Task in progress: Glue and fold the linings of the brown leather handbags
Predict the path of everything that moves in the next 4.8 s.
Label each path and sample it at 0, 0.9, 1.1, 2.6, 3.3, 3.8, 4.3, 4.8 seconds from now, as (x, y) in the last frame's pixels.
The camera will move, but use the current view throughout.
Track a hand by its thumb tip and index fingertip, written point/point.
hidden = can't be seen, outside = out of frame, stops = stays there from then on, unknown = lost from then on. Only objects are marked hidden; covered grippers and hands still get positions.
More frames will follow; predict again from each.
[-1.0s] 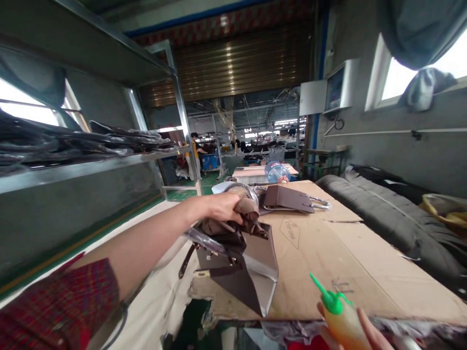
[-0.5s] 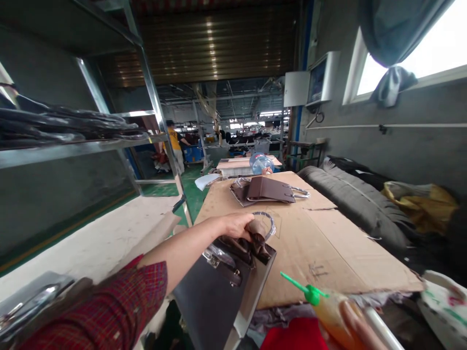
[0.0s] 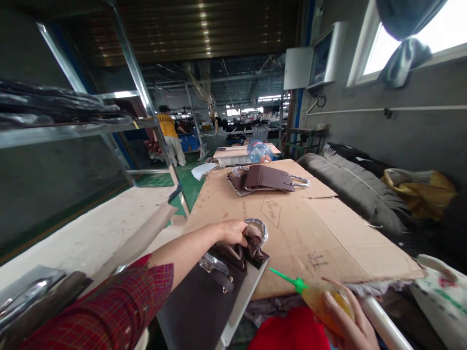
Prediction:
brown leather handbag: (217, 284) (213, 298) (213, 299) (213, 302) (213, 304) (213, 304) (214, 301) (215, 300)
glue bottle with green nozzle: (325, 300) (298, 283) (296, 285) (294, 296) (287, 310) (284, 331) (283, 346) (287, 344)
right hand: (326, 292)/(324, 282) (296, 282)/(300, 273) (296, 286)/(299, 275) (290, 298)/(293, 285) (287, 309)/(287, 294) (285, 330)/(284, 311) outside/(281, 328) outside/(284, 331)

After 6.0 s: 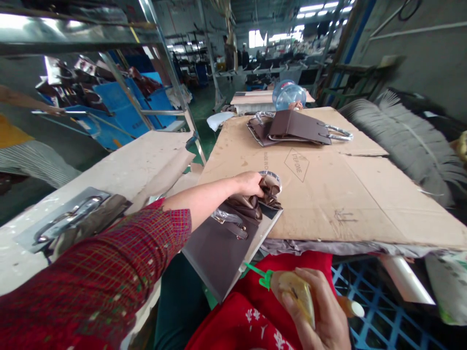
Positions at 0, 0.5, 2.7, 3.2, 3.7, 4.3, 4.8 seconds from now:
brown leather handbag: (231, 231) (231, 231) (230, 210) (233, 219) (232, 222) (230, 226) (230, 227)
glue bottle with green nozzle: (290, 293) (288, 294) (351, 239) (333, 229) (327, 227) (326, 225) (332, 226)
left hand: (264, 199)/(268, 194) (263, 199)/(267, 194) (239, 179)/(242, 169) (247, 197)/(249, 186) unknown
right hand: (287, 296)/(290, 278) (286, 296)/(289, 281) (353, 238)/(351, 227) (333, 227)/(334, 218) (328, 227)/(330, 219) (323, 226)/(328, 216) (329, 225)/(332, 217)

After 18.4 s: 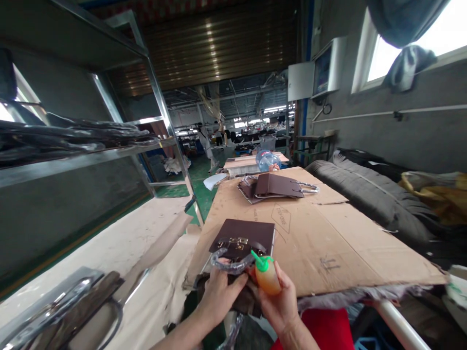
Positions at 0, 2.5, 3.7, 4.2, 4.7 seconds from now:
brown leather handbag: hidden (217, 252) (222, 244) (229, 243) (234, 263)
glue bottle with green nozzle: (267, 276) hidden hidden hidden (328, 291)

